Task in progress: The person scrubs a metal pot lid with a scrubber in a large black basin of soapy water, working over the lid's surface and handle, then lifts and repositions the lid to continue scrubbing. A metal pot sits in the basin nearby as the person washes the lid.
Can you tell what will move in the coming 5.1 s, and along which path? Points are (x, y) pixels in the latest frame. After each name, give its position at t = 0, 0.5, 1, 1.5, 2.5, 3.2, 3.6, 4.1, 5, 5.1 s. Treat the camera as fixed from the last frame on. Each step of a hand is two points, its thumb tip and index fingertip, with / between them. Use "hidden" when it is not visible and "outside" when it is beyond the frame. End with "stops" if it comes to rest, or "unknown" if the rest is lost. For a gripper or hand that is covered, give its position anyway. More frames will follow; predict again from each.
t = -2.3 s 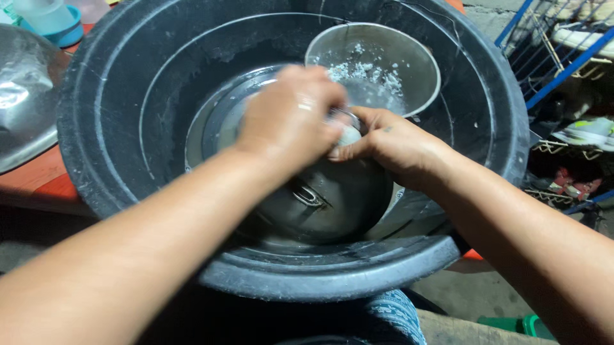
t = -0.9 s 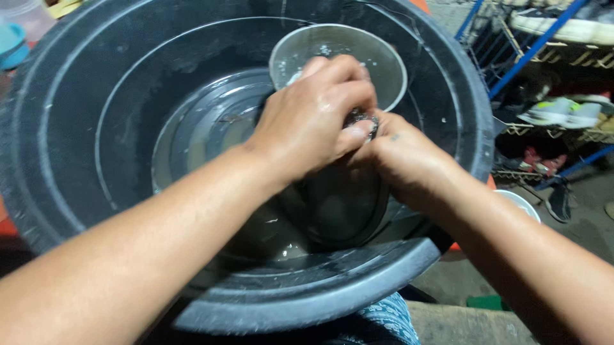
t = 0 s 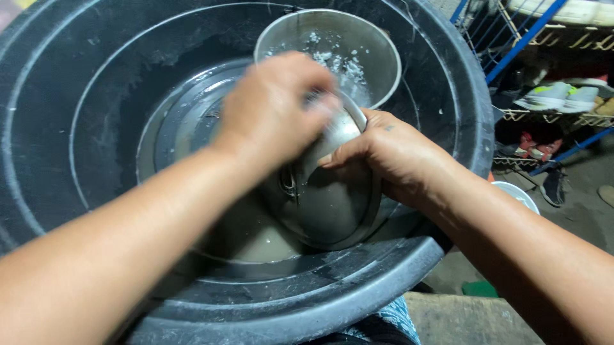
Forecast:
round metal pot lid: (319, 171) (316, 169) (309, 166) (314, 159) (317, 160) (315, 164) (315, 163) (324, 170) (323, 169) (320, 162)
steel wool scrubber: (315, 102) (269, 115) (256, 113) (302, 101) (268, 110) (292, 103) (282, 105) (331, 104) (324, 97) (297, 106)
left hand: (324, 106)/(315, 97) (297, 88)/(286, 79) (274, 93)/(264, 92) (317, 98)/(306, 84) (297, 78)/(288, 71) (309, 96)/(298, 85) (306, 83)/(296, 74) (322, 98)/(313, 89) (326, 95)/(318, 88) (308, 89)/(299, 83)
right hand: (327, 159)/(316, 136) (332, 162)/(318, 136) (328, 167)/(311, 144) (334, 167)/(318, 142) (339, 165)/(321, 146) (337, 165)/(320, 151) (331, 168)/(315, 142) (341, 163)/(323, 148) (344, 158)/(326, 145) (344, 159)/(325, 149)

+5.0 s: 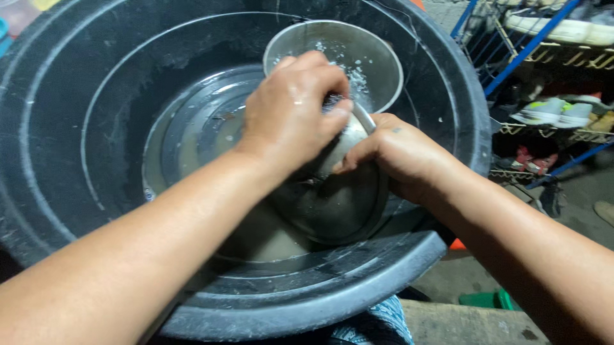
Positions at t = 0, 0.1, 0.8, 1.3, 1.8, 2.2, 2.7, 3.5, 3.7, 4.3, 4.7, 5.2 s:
round metal pot lid: (328, 172) (324, 166) (325, 167) (325, 167) (326, 165) (325, 165) (330, 164) (332, 164) (326, 163) (336, 168) (331, 167) (323, 161)
steel wool scrubber: (331, 103) (304, 112) (267, 123) (272, 123) (282, 116) (278, 117) (297, 107) (314, 98) (274, 118) (336, 101) (323, 97) (303, 109)
left hand: (332, 101)/(325, 95) (316, 96)/(307, 90) (295, 92)/(286, 93) (292, 86)/(285, 83) (297, 88)/(289, 85) (299, 87)/(294, 83) (312, 88)/(303, 86) (329, 97)/(321, 90) (295, 86)/(290, 87) (338, 101)/(330, 95) (333, 100)/(323, 92) (326, 92)/(314, 83)
right hand: (348, 162)/(331, 149) (348, 163)/(330, 153) (349, 170)/(332, 154) (350, 166)/(331, 152) (350, 164)/(333, 151) (349, 162)/(333, 152) (347, 162)/(331, 151) (343, 166)/(327, 148) (343, 164)/(328, 147) (345, 160)/(332, 150) (347, 162)/(331, 152) (334, 154)/(324, 141)

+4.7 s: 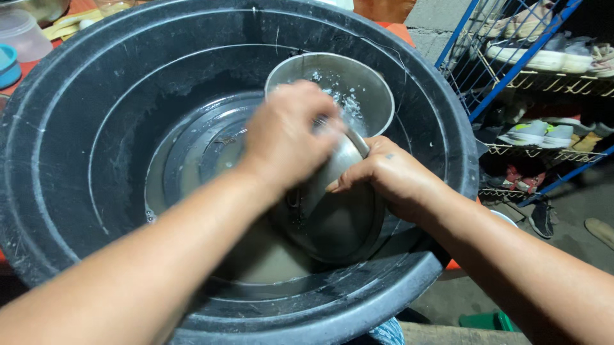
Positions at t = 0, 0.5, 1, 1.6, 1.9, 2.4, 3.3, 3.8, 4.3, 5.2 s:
round metal pot lid: (327, 190) (320, 184) (324, 187) (327, 188) (326, 185) (314, 171) (322, 183) stops
steel wool scrubber: (320, 125) (301, 135) (311, 121) (322, 127) (298, 133) (271, 131) (277, 138) (287, 137) (308, 132) (300, 134)
left hand: (330, 127)/(321, 120) (323, 120)/(312, 111) (325, 124)/(315, 120) (335, 129)/(326, 124) (307, 118)/(300, 117) (291, 106)/(286, 105) (297, 112)/(290, 111) (306, 111)/(298, 106) (321, 123)/(314, 119) (317, 117)/(311, 111)
right hand: (343, 186)/(327, 176) (331, 178)/(320, 165) (336, 182)/(326, 169) (338, 180)/(326, 171) (339, 185)/(326, 173) (334, 181)/(321, 169) (339, 181)/(327, 168) stops

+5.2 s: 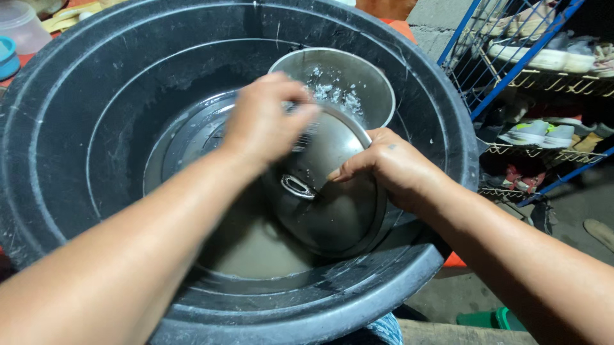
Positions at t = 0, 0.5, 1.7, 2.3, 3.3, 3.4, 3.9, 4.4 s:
round metal pot lid: (324, 180) (321, 175) (328, 182) (327, 174) (305, 192) (310, 189) (307, 190) (317, 191)
steel wool scrubber: (299, 129) (268, 133) (320, 121) (242, 194) (270, 126) (286, 129) (265, 143) (316, 145)
left hand: (317, 112)/(311, 106) (287, 112)/(284, 114) (334, 126)/(326, 120) (248, 209)/(248, 182) (285, 115)/(275, 103) (302, 122)/(287, 104) (270, 129)/(261, 127) (324, 163)/(309, 135)
right hand: (341, 174)/(331, 166) (339, 173)/(326, 161) (342, 176)/(329, 165) (358, 120)/(335, 143) (325, 124)/(311, 137) (334, 116)/(316, 137) (342, 111)/(320, 135) (342, 115)/(324, 132)

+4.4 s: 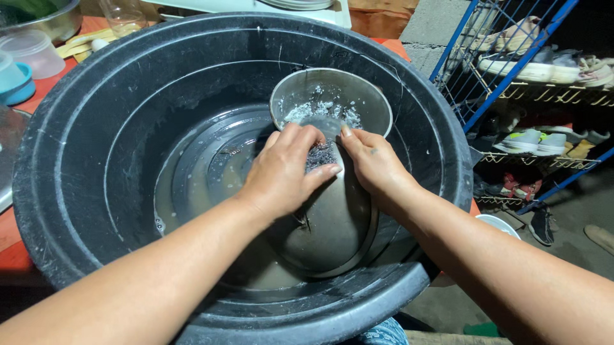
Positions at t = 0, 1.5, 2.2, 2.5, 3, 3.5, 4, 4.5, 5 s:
round metal pot lid: (322, 198) (314, 198) (308, 194) (235, 194) (173, 154) (155, 126) (195, 173) (219, 201) (219, 198)
steel wool scrubber: (319, 155) (272, 158) (226, 193) (230, 202) (236, 216) (236, 216) (275, 208) (236, 164) (203, 153)
left hand: (329, 171)/(314, 145) (299, 147)/(288, 140) (265, 128)/(263, 143) (209, 116)/(214, 138) (124, 88)/(123, 107) (63, 69)/(72, 86) (143, 100)/(153, 128) (179, 138)/(192, 142) (180, 136)/(196, 142)
right hand: (344, 127)/(328, 142) (346, 125)/(327, 148) (339, 118)/(318, 142) (305, 151)/(300, 164) (239, 243)/(242, 210) (221, 222)/(214, 174) (290, 221)/(279, 199) (235, 174)/(245, 156) (199, 165)/(210, 148)

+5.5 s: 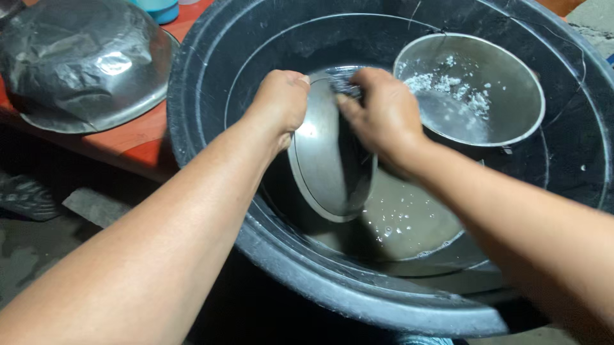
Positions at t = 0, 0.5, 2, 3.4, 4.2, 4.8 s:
round metal pot lid: (331, 147) (324, 146) (314, 127) (336, 142) (339, 141) (330, 147)
steel wool scrubber: (345, 86) (319, 93) (394, 205) (358, 79) (377, 71) (340, 105)
left hand: (305, 77)/(312, 81) (310, 75)/(317, 77) (309, 97)/(315, 67) (331, 121)/(336, 87) (335, 125)/(339, 81) (334, 129)/(349, 84)
right hand: (333, 99)/(347, 80) (330, 110)/(335, 96) (404, 214)/(390, 202) (344, 89)/(347, 74) (366, 76)/(379, 62) (346, 120)/(357, 103)

